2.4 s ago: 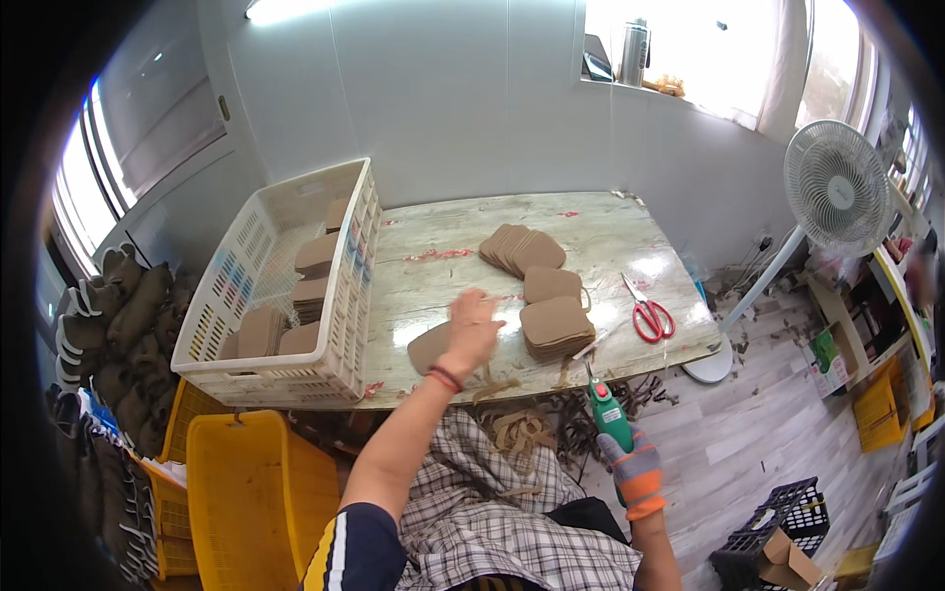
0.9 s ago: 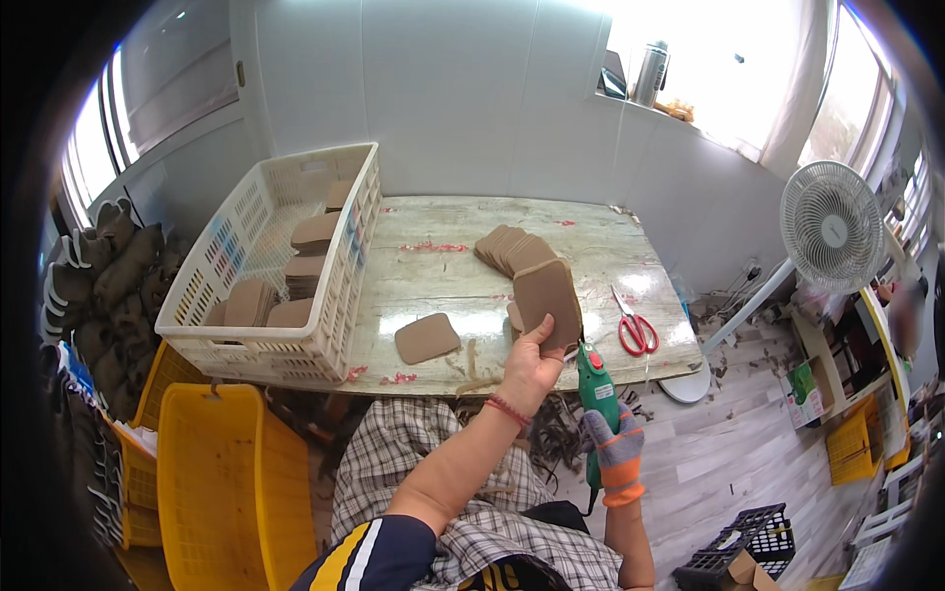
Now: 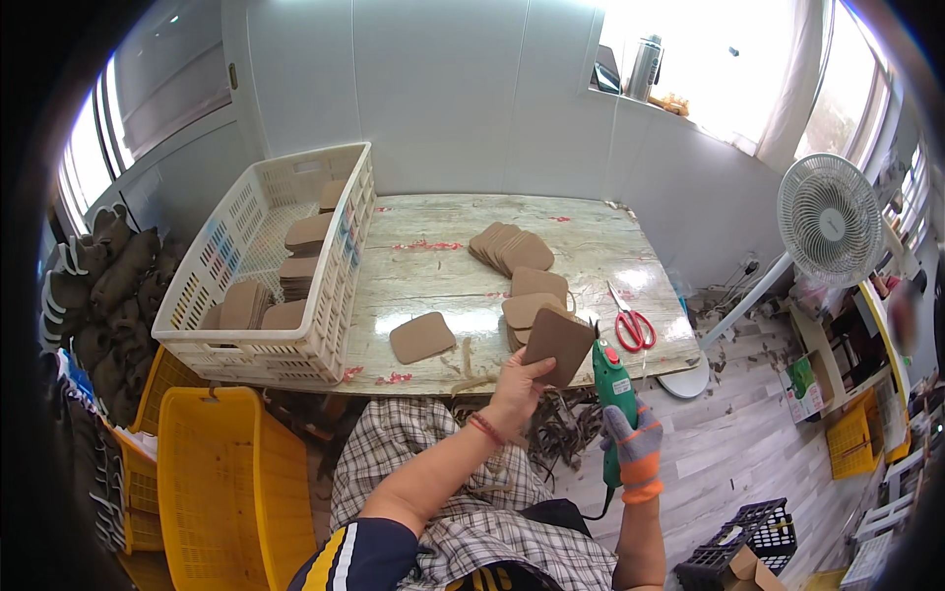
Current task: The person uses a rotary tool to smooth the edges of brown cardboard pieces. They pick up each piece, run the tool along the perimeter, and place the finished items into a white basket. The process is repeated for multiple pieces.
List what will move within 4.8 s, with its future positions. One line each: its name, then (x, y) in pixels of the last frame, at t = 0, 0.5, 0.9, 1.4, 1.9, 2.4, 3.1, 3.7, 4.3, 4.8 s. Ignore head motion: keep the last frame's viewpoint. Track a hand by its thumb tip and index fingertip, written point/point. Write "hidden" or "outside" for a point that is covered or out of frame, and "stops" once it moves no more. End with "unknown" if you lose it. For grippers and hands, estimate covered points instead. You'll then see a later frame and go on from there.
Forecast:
green electric trimming tool: (614, 387) (598, 410) (591, 410) (583, 424) (575, 429) (570, 425) (590, 424) (583, 424) (568, 417) (587, 411)
brown rounded cardboard piece: (558, 346) (536, 360) (535, 388) (508, 374) (510, 387) (515, 416) (510, 374) (512, 380) (496, 348) (524, 354)
left hand: (552, 363)/(552, 345) (522, 367)/(531, 347) (522, 393)/(533, 375) (502, 359)/(504, 350) (513, 373)/(516, 365) (523, 403)/(530, 394) (501, 363)/(503, 350) (507, 367)/(510, 356) (503, 360)/(498, 347) (520, 368)/(520, 348)
right hand: (609, 407)/(613, 402) (593, 433)/(599, 425) (588, 430)/(592, 425) (585, 443)/(588, 440) (578, 449)/(583, 441) (571, 446)/(574, 433) (589, 449)/(596, 438) (580, 448)/(589, 436) (561, 439)/(574, 428) (580, 433)/(592, 423)

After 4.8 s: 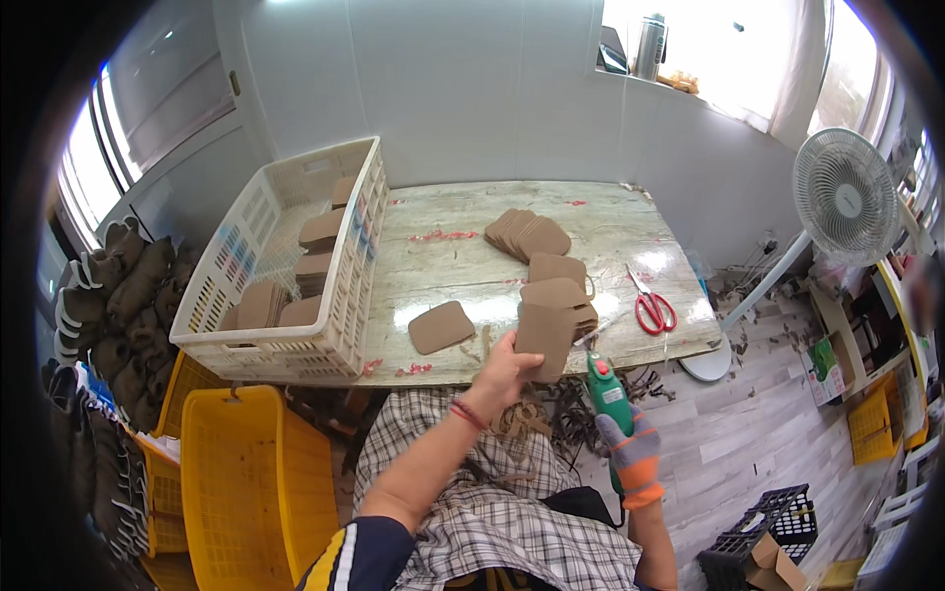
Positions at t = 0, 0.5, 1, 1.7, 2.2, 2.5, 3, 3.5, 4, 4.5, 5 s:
green electric trimming tool: (608, 396) (573, 430) (561, 443) (554, 458) (557, 445) (583, 437) (587, 444) (593, 435) (604, 404) (595, 390) (614, 374)
brown rounded cardboard piece: (543, 340) (478, 474) (452, 437) (456, 433) (454, 436) (431, 341) (443, 329) stops
brown rounded cardboard piece: (554, 293) (554, 293) (554, 293) (554, 293) (554, 293) (554, 293) (554, 293) (557, 296) (529, 283) (528, 300) (562, 336)
left hand: (539, 355)/(539, 334) (472, 474)/(488, 452) (461, 418)/(464, 408) (493, 406)/(497, 401) (499, 408)/(500, 402) (425, 343)/(419, 331) (418, 347)/(396, 320) (543, 303)/(528, 290) (527, 300)/(519, 289) (523, 316)/(521, 301) (563, 350)/(564, 328)
right hand: (601, 419)/(613, 409) (566, 458)/(582, 436) (553, 470)/(572, 442) (550, 492)/(568, 452) (555, 478)/(568, 446) (579, 471)/(592, 448) (579, 474)/(595, 452) (587, 464)/(602, 448) (596, 428)/(609, 415) (586, 414)/(600, 399) (607, 399)/(615, 392)

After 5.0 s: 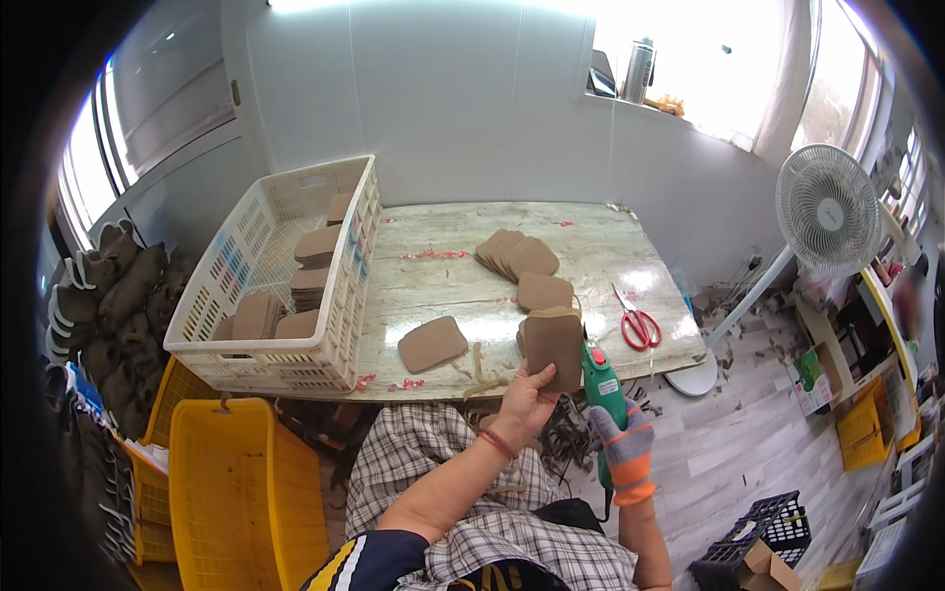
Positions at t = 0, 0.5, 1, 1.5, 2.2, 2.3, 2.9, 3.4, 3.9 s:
green electric trimming tool: (602, 387) (613, 412) (596, 427) (592, 433) (577, 442) (577, 442) (571, 439) (591, 435) (593, 442)
brown rounded cardboard piece: (552, 352) (552, 357) (541, 392) (522, 390) (513, 402) (515, 404) (516, 433) (429, 340) (428, 343)
left hand: (553, 365)/(554, 345) (535, 366)/(541, 344) (528, 399)/(542, 377) (512, 378)/(510, 364) (517, 387)/(519, 376) (520, 393)/(523, 381) (530, 425)/(553, 380) (410, 337)/(405, 323) (539, 338)/(526, 322)
right hand: (596, 411)/(604, 405) (607, 437)/(615, 425) (592, 451)/(604, 434) (593, 455)/(597, 450) (580, 466)/(584, 453) (578, 466)/(583, 454) (572, 463)/(577, 449) (589, 458)/(595, 452) (588, 463)/(595, 460)

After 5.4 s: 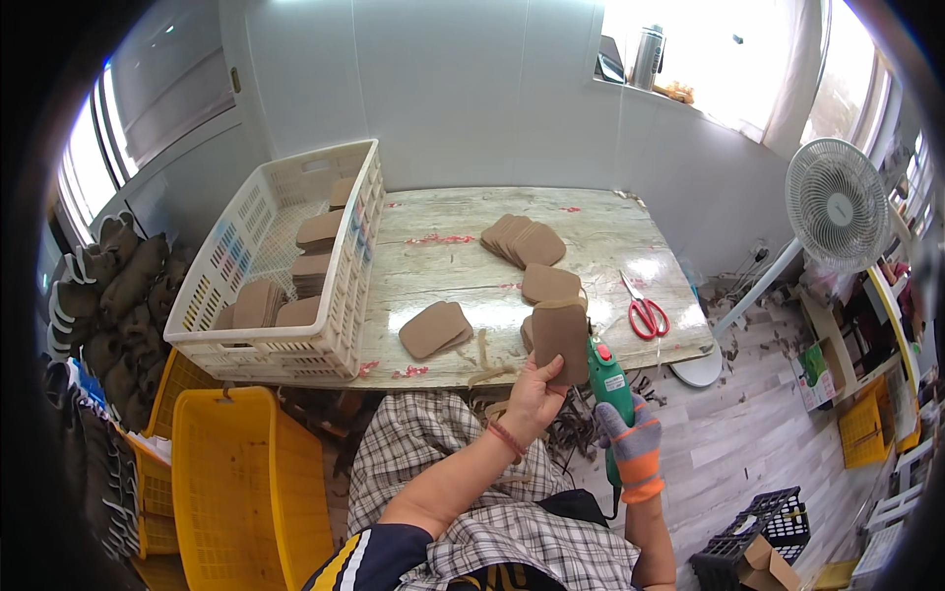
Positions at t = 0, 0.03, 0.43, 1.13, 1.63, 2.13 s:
green electric trimming tool: (610, 384) (612, 384) (623, 394) (604, 411) (596, 426) (584, 433)
brown rounded cardboard piece: (560, 341) (561, 343) (561, 344) (549, 392) (521, 381) (518, 397)
left hand: (560, 356)/(558, 336) (562, 359)/(560, 338) (549, 360)/(550, 336) (532, 397)/(546, 375) (515, 366)/(515, 355) (521, 385)/(523, 374)
right hand: (600, 407)/(610, 396) (602, 405)/(612, 395) (616, 419)/(623, 408) (601, 437)/(609, 424) (600, 448)/(601, 444) (587, 458)/(590, 447)

